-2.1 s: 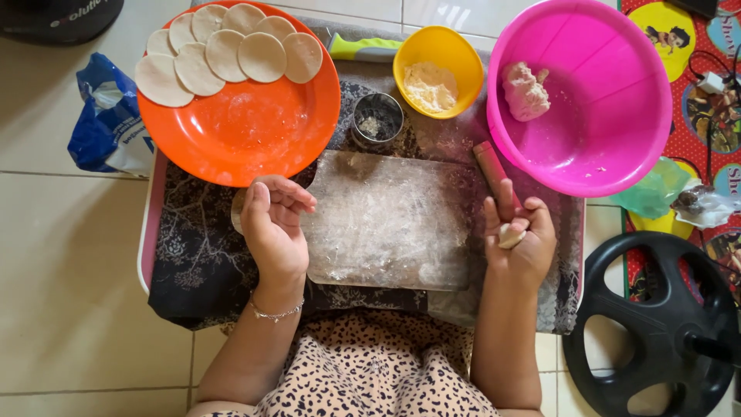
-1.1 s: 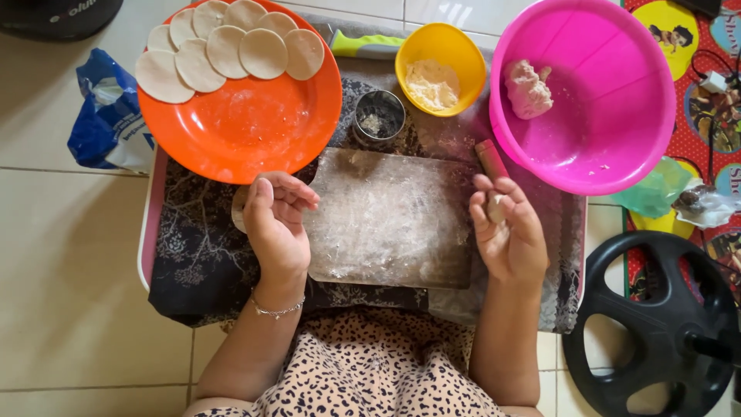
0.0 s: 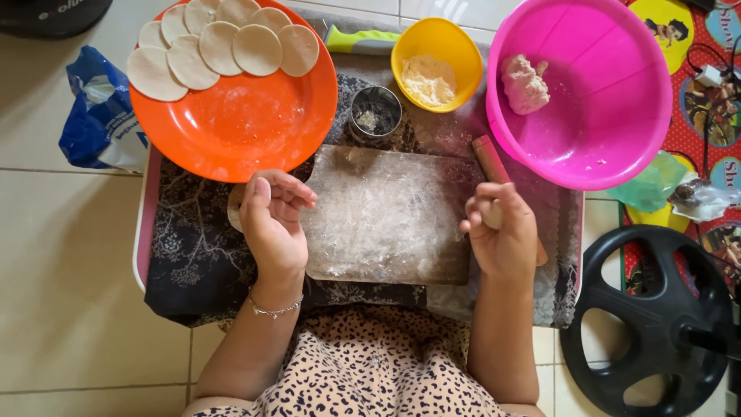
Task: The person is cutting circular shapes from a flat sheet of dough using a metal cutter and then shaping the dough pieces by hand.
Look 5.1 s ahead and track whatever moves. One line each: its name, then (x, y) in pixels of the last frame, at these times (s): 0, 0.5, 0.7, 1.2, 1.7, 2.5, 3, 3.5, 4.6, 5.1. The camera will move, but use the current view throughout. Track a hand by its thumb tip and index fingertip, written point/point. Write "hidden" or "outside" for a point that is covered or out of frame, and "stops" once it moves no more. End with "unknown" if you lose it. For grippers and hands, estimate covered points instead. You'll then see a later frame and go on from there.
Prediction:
small piece of white dough: (492, 214) (519, 219) (497, 212) (495, 217) (493, 218) (500, 207) (503, 204) hidden (493, 218) (478, 219)
left hand: (252, 179)/(285, 182) (254, 179)/(286, 183) (254, 180)/(286, 183) (256, 180)/(286, 185) (256, 180)/(286, 184) (277, 225)/(291, 275) unknown
right hand: (552, 187)/(519, 232) (547, 185)/(519, 231) (529, 181)/(500, 213) (516, 191)/(498, 199) (514, 191)/(497, 212) (514, 174)/(496, 193) (516, 170)/(495, 195) (566, 174)/(525, 217) (525, 180)/(484, 211) (511, 188)/(478, 199)

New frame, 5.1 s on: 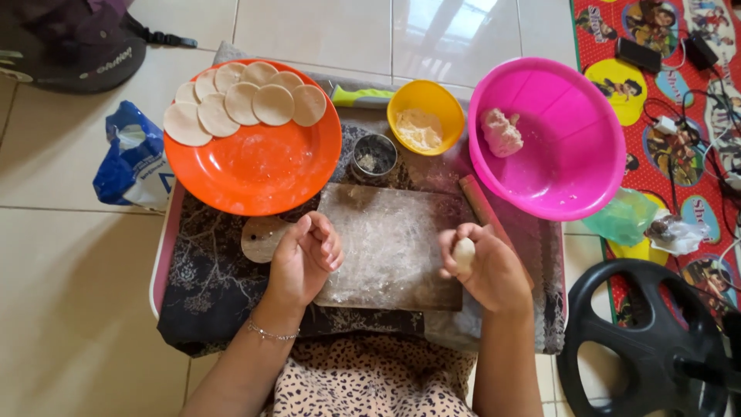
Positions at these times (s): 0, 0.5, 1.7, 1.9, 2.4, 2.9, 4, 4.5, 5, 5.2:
small piece of white dough: (464, 253) hidden (351, 231) (371, 233) (412, 221) (407, 224) (409, 210) (400, 211) (413, 215) (410, 225)
left hand: (303, 219)/(322, 230) (304, 222)/(325, 233) (342, 192)/(352, 242) (379, 209)/(397, 182) (399, 215)/(407, 214) (401, 225)/(409, 209) (407, 214)/(415, 189) (397, 207)/(397, 187) (407, 225)/(407, 215) (408, 229)/(407, 226)
right hand: (492, 224)/(463, 234) (518, 221)/(508, 263) (479, 221)/(440, 226) (418, 228)/(418, 231) (405, 221)/(421, 243) (417, 217)/(401, 209) (414, 225)/(401, 200) (431, 206)/(412, 206) (426, 203)/(418, 213) (412, 211)/(425, 239)

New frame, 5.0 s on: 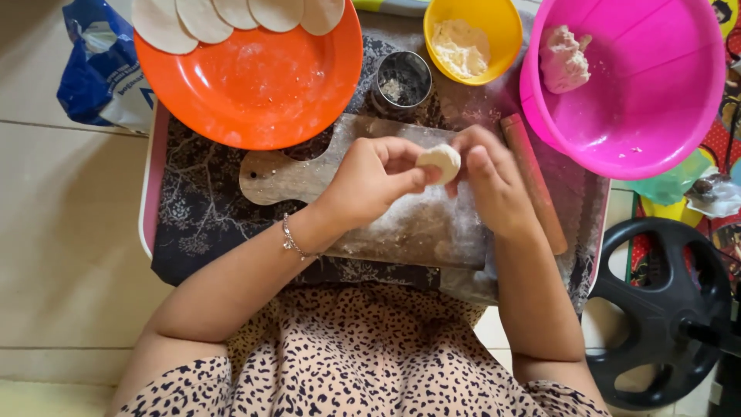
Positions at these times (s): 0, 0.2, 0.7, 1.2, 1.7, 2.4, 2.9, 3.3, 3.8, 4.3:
small piece of white dough: (440, 163) (436, 175) (427, 170) (441, 182) (448, 172) (435, 171) (434, 177) (434, 176) (425, 177) (431, 192)
left hand: (432, 175)/(432, 162) (433, 181)/(430, 176) (431, 167)/(419, 193) (428, 163)/(415, 199) (428, 162)/(418, 201) (435, 176)/(416, 205) (435, 190)/(429, 198) (441, 197)/(429, 216) (442, 205)/(435, 216) (442, 227)/(426, 233)
right hand: (460, 151)/(445, 160) (441, 159)/(451, 194) (444, 161)/(450, 210) (433, 177)/(437, 217) (440, 178)/(432, 196) (447, 164)/(452, 212) (450, 170)/(451, 196) (449, 162)/(447, 203) (445, 172)/(447, 213) (432, 210)/(440, 225)

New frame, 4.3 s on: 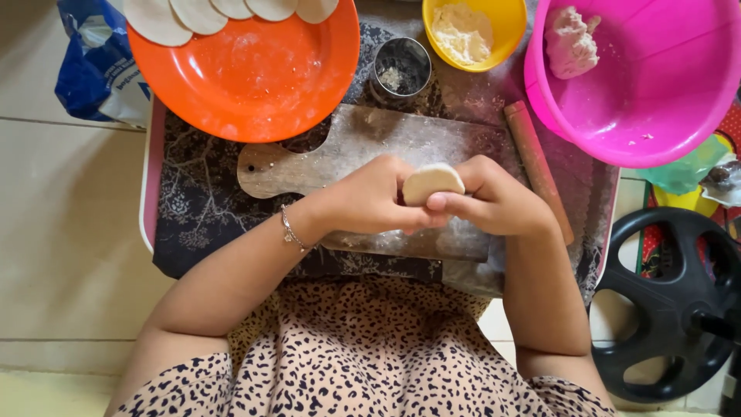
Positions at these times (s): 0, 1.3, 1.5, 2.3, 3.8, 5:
small piece of white dough: (432, 184) (415, 147) (419, 146) (438, 153) (431, 175) (431, 203)
left hand: (443, 220)/(426, 227) (426, 147)/(422, 182) (426, 164)/(416, 188) (429, 168)/(419, 183) (439, 190)/(419, 211) (426, 168)/(407, 209)
right hand: (433, 202)/(442, 218) (423, 175)/(419, 144) (457, 156)/(427, 143) (442, 165)/(452, 170) (443, 180)/(458, 215) (437, 179)/(457, 214)

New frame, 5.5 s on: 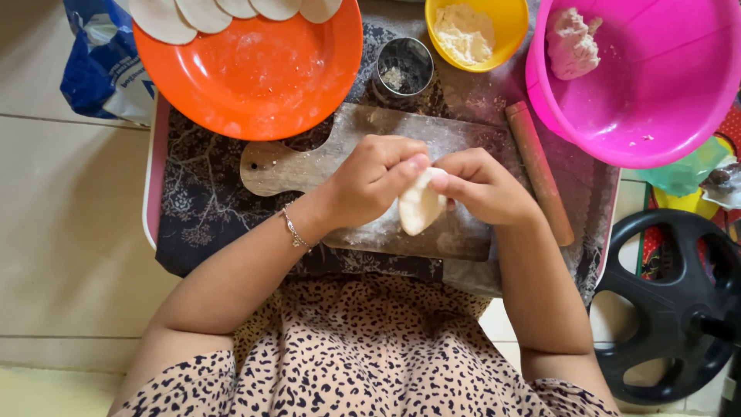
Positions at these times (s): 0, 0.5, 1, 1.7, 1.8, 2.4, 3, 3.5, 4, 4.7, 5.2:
small piece of white dough: (421, 200) (439, 190) (439, 196) (437, 180) (441, 176) (438, 163) (433, 173) (435, 171) (435, 171) (441, 173) (441, 186)
left hand: (425, 160)/(431, 179) (438, 186)/(417, 206) (434, 171)/(424, 197) (432, 175)/(425, 182) (432, 174)/(428, 178) (437, 175)/(438, 135) (425, 165)/(429, 157) (428, 152)/(434, 150) (430, 166)/(433, 148) (429, 158)/(435, 137) (406, 150)/(416, 154)
right hand: (430, 181)/(450, 209) (468, 160)/(458, 194) (442, 175)/(465, 204) (447, 190)/(468, 210) (444, 189)/(469, 212) (440, 194)/(463, 212) (442, 190)/(462, 211) (439, 185)/(449, 202) (437, 175)/(450, 191) (444, 161)/(460, 186) (452, 176)/(464, 191)

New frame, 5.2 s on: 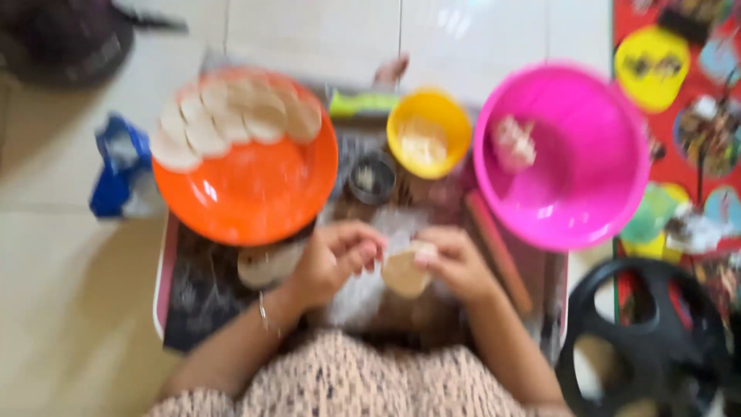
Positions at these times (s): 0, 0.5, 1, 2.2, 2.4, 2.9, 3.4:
small piece of white dough: (408, 271) (418, 257) (418, 261) (412, 242) (408, 243) (406, 252) (401, 245)
left hand: (373, 246)/(382, 247) (386, 408)/outside (381, 342)/(383, 352) unknown
right hand: (414, 263)/(429, 273) (433, 247)/(426, 251) (428, 251)/(432, 265) (422, 235)/(434, 254) (409, 241)/(417, 253) (399, 249)/(410, 261) (411, 249)/(406, 248)

